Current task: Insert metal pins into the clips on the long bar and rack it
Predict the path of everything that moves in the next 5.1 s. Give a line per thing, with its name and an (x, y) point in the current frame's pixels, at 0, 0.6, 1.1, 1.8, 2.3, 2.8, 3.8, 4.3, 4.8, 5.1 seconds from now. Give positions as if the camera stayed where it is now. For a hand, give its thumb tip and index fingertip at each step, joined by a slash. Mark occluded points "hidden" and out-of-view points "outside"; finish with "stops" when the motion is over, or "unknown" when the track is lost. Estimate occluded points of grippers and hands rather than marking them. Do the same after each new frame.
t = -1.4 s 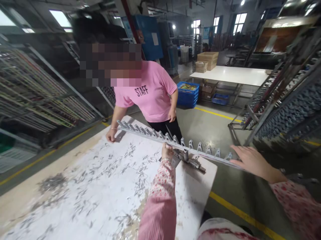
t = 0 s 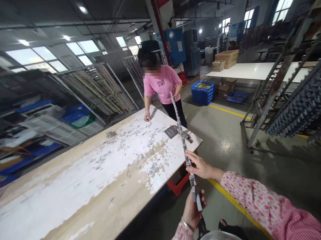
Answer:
long metal bar with clips: (183, 137) (174, 145) (177, 129) stops
small metal pin: hidden hidden hidden hidden (144, 157) (157, 125) (171, 115) (173, 116) hidden hidden
left hand: (195, 186)/(198, 186) (155, 184)/(158, 187) (151, 177)/(150, 180) (151, 174)/(149, 176) (145, 155)/(144, 159) (156, 124)/(157, 127) (170, 114)/(172, 116) (171, 115)/(173, 115) unknown
right hand: (188, 169)/(184, 155) (205, 175)/(204, 176) (203, 160)/(205, 163) (201, 156)/(202, 158) (194, 151)/(194, 154) (180, 123)/(180, 124) (172, 127)/(175, 127) (172, 127)/(175, 127) (174, 127)/(174, 127) (172, 132)/(174, 131)

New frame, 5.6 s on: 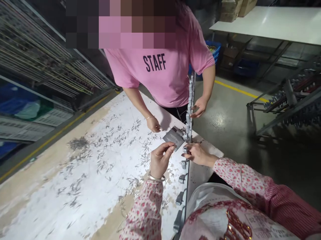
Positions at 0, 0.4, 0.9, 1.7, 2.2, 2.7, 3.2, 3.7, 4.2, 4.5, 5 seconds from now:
small metal pin: (176, 146) (183, 146) hidden hidden hidden hidden hidden hidden hidden hidden hidden
small metal pin: hidden hidden hidden (170, 158) (183, 162) hidden hidden hidden hidden hidden hidden
small metal pin: hidden hidden hidden hidden hidden hidden hidden (164, 165) (184, 178) (185, 178) hidden
left hand: (174, 147)/(174, 145) (182, 147)/(182, 146) (163, 157)/(162, 156) (167, 159)/(166, 157) (181, 162)/(181, 162) (168, 169)/(168, 166) (165, 170)/(164, 168) (163, 165)/(164, 165) (181, 178)/(183, 178) (182, 177)/(184, 177) (169, 166)/(169, 162)
right hand: (183, 154)/(185, 153) (181, 156)/(185, 152) (191, 156)/(192, 153) (182, 166)/(183, 162) (179, 170)/(183, 163) (192, 180)/(190, 172) (182, 183)/(184, 174) (183, 181)/(185, 174) (182, 180)/(186, 176) (182, 180)/(186, 175) (187, 183)/(188, 174)

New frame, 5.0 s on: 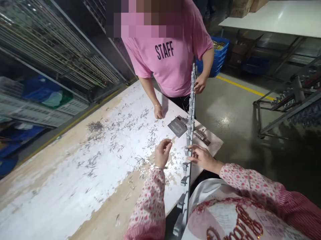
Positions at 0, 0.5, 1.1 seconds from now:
right hand: (187, 158)/(188, 152) (184, 174)/(185, 164) (182, 171)/(185, 165)

